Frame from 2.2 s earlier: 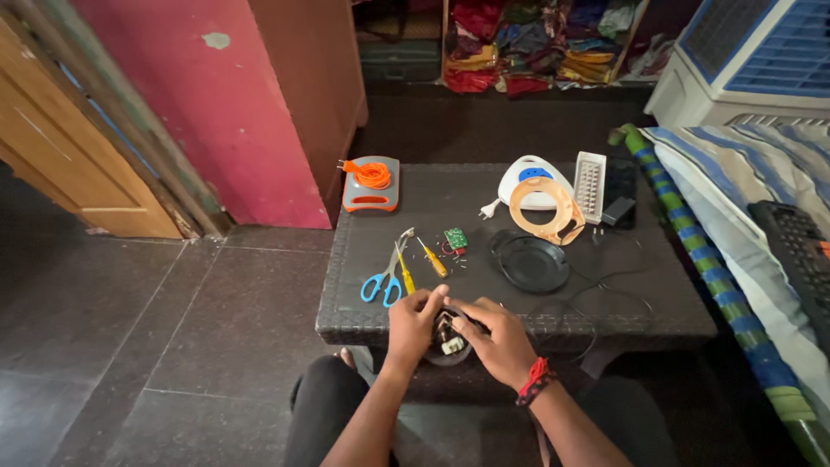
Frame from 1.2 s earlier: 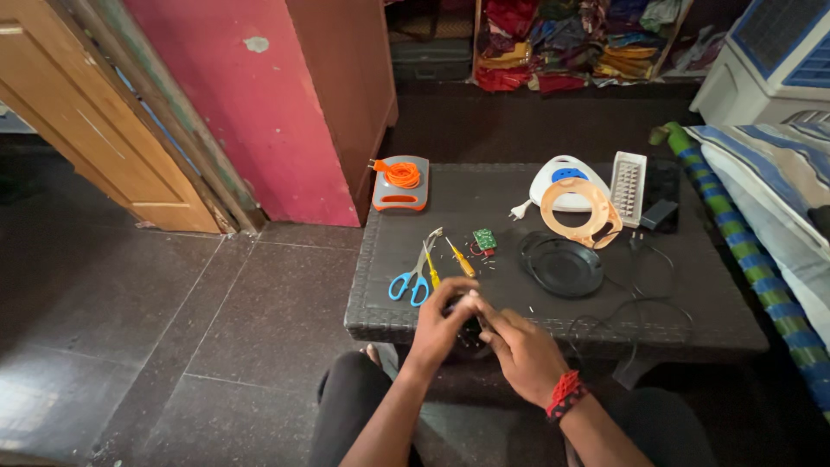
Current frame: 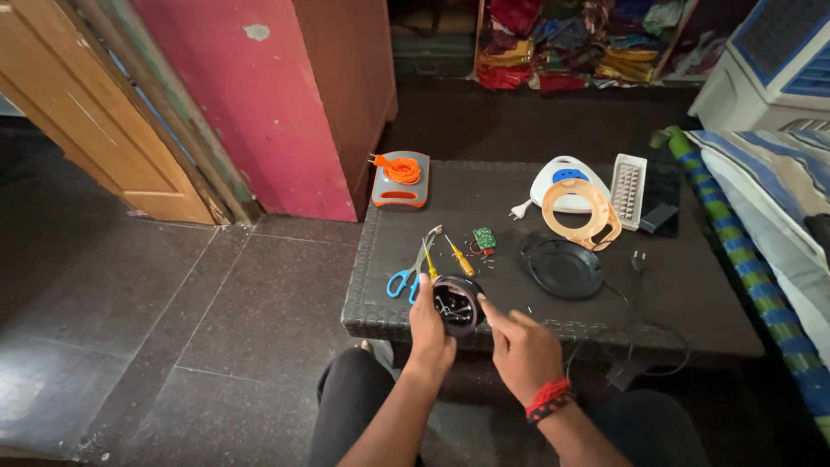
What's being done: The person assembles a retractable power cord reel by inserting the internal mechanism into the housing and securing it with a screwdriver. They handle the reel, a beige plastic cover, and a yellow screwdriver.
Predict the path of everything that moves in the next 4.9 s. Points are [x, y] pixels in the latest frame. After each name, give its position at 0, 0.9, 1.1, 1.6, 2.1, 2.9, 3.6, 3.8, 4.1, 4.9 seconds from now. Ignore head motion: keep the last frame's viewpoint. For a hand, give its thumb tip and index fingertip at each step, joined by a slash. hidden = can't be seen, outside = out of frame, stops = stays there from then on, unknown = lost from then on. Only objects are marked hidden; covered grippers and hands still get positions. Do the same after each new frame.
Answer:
black round cord reel with cable: [455, 305] [481, 331] [466, 314] [481, 350] [473, 315] [481, 340] [462, 307] [461, 307] [481, 315] [472, 314]
left hand: [422, 278]/[446, 277] [474, 292]/[476, 305] [441, 278]/[461, 291] [494, 314]/[484, 317] [450, 279]/[461, 302] [491, 318]/[485, 315] [431, 278]/[452, 282] [427, 281]/[455, 283] [468, 291]/[473, 286] [446, 287]/[468, 281]
right hand: [495, 325]/[479, 293] [492, 316]/[483, 296] [480, 327]/[481, 291] [486, 329]/[482, 318] [482, 317]/[484, 286] [489, 326]/[474, 308] [483, 329]/[482, 301] [470, 333]/[480, 284] [501, 318]/[488, 283] [495, 310]/[492, 280]

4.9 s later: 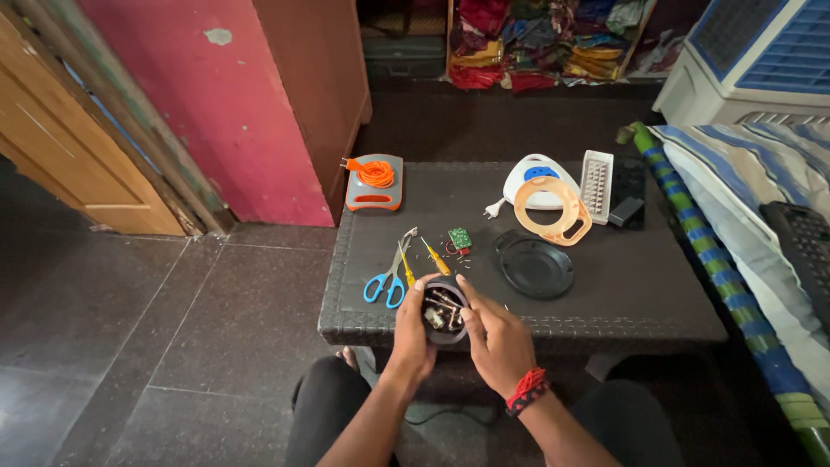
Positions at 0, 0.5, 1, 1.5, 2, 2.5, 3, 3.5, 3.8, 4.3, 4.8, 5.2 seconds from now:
black round cord reel with cable: [444, 311] [468, 325] [512, 354] [459, 343] [327, 237] [429, 280] [327, 137] [368, 203] [419, 260] [446, 293] [454, 302] [499, 298]
left hand: [418, 286]/[439, 279] [471, 320]/[464, 292] [472, 332]/[487, 298] [456, 296]/[473, 254] [269, 206]/[304, 189] [398, 230]/[435, 239] [313, 82]/[339, 95] [356, 164]/[377, 171] [416, 228]/[425, 232] [442, 263]/[447, 263] [452, 277]/[455, 278] [500, 272]/[503, 274]
right hand: [464, 307]/[460, 277] [496, 336]/[483, 291] [545, 401]/[537, 350] [484, 322]/[467, 280] [464, 348]/[474, 355] [492, 146]/[475, 153] [518, 299]/[528, 310] [593, 57]/[609, 95] [530, 175]/[553, 149] [475, 309]/[501, 266] [460, 358]/[468, 339] [456, 401]/[459, 389]

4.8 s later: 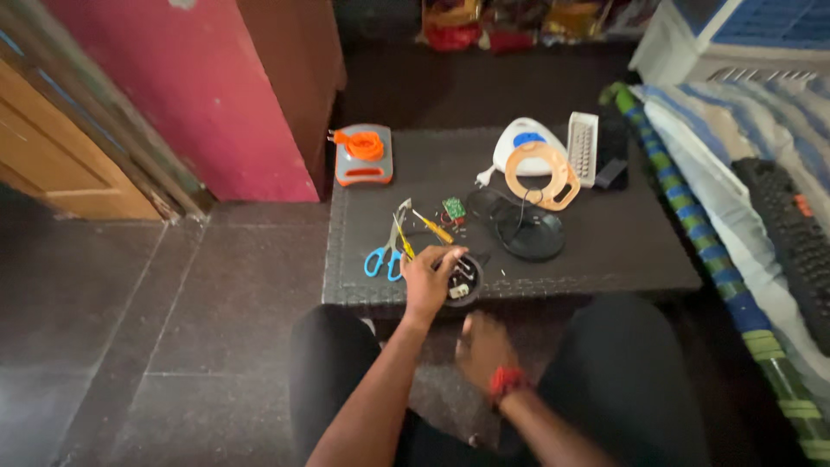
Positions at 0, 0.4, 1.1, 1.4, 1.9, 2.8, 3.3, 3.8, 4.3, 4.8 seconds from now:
black round cord reel with cable: [459, 279] [509, 276] [488, 264] [485, 282] [475, 259] [454, 256] [472, 258] [476, 245] [482, 260] [493, 259]
red plastic stool: hidden hidden [464, 360] [465, 367] [440, 378] stops
left hand: [458, 252]/[461, 252] [512, 249]/[514, 250] [489, 240]/[498, 234] [487, 261]/[495, 253] [477, 239]/[483, 231] [425, 234]/[433, 217] [438, 243]/[447, 221] [438, 232]/[462, 220] [450, 241]/[471, 240] [461, 237]/[476, 240]
right hand: [463, 333]/[472, 314] [461, 382]/[464, 368] [442, 380]/[454, 387] [438, 369]/[458, 385] [510, 233]/[502, 206] [472, 276]/[479, 237] [501, 258]/[501, 236] [495, 245]/[495, 212] [502, 244]/[482, 222] [515, 242]/[495, 220]

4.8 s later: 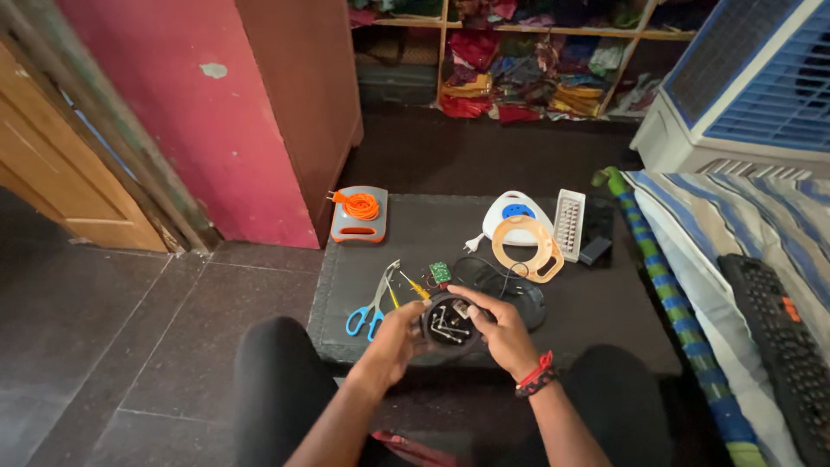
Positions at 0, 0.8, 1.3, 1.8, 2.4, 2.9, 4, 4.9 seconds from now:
black round cord reel with cable: [450, 324] [441, 301] [436, 292] [443, 307] [450, 333] [448, 325] [453, 331] [450, 318]
left hand: [424, 303]/[438, 307] [424, 286]/[439, 292] [419, 278]/[433, 285] [427, 291]/[439, 292] [431, 312]/[447, 316] [425, 296]/[441, 315] [437, 309]/[454, 313] [425, 301]/[440, 303]
right hand: [467, 309]/[450, 289] [645, 286]/[632, 281] unknown

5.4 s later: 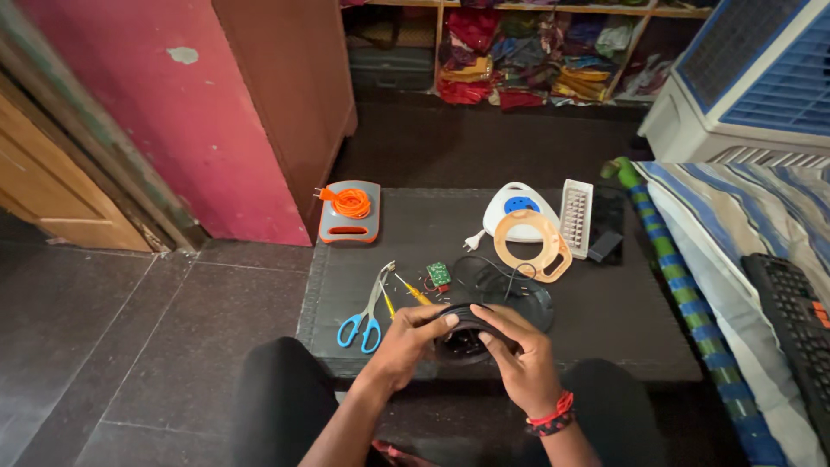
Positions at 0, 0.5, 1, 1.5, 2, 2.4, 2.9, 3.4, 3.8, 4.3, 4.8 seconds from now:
black round cord reel with cable: [464, 332] [464, 338] [459, 331] [452, 325] [460, 326] [461, 331] [458, 321] [460, 353] [453, 330] [445, 324] [466, 352]
left hand: [452, 317]/[464, 314] [448, 320]/[457, 328] [432, 310]/[454, 311] [433, 308]/[445, 309] [437, 316]/[451, 311] [436, 319]/[451, 311] [424, 313]/[450, 304] [449, 328]/[460, 316] [427, 308]/[441, 301] [419, 307]/[433, 305] [445, 324]/[458, 317]
right hand: [481, 334]/[474, 308] [495, 324]/[493, 312] [485, 331]/[479, 304] [500, 322]/[495, 310] [497, 326]/[492, 317] [503, 326]/[496, 319] [478, 323]/[482, 292] [475, 334]/[464, 314] [477, 328]/[478, 298] [469, 334]/[473, 298] [481, 326]/[471, 312]

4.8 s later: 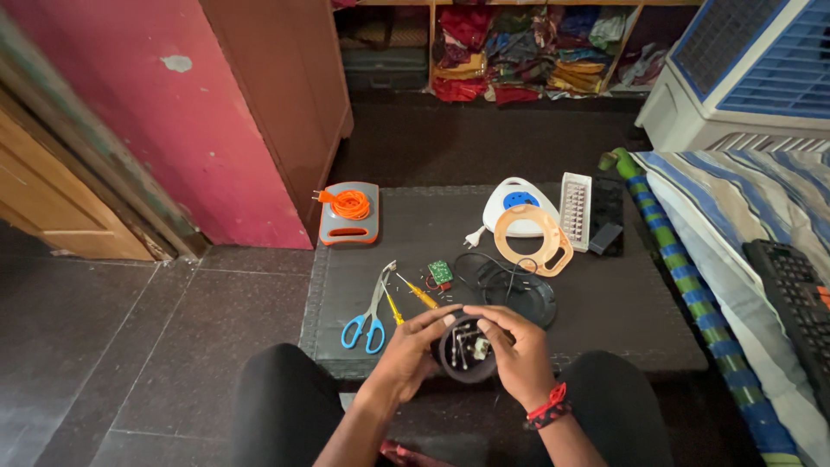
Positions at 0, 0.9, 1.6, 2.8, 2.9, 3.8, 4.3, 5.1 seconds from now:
black round cord reel with cable: [467, 348] [448, 335] [454, 341] [438, 320] [439, 321] [446, 327] [461, 348] [462, 339]
left hand: [444, 321]/[457, 314] [424, 309]/[441, 304] [451, 319]/[453, 295] [414, 295]/[428, 284] [417, 296]/[428, 285] [422, 303]/[439, 293] [442, 321]/[455, 326] [445, 311]/[456, 297]
right hand: [480, 321]/[470, 308] [470, 324]/[460, 299] [471, 319]/[461, 300] [456, 329]/[458, 292] [462, 321]/[464, 296] [465, 324]/[457, 296] [474, 329]/[455, 313] [475, 318]/[462, 304]

